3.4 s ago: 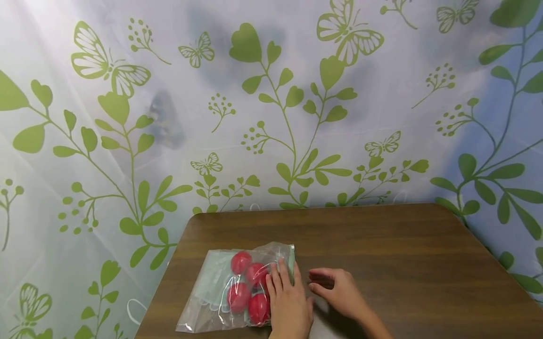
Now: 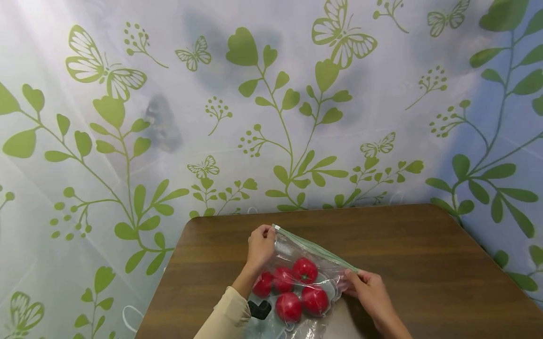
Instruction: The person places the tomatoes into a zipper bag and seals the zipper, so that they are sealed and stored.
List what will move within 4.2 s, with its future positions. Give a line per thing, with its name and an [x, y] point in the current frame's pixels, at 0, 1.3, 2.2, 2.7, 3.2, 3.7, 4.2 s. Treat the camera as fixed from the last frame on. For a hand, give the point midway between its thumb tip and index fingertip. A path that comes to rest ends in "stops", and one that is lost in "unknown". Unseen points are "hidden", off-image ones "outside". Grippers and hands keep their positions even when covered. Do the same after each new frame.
right hand: [348, 274] [287, 231] [306, 243] [329, 260] [355, 274] [357, 274] [353, 270]

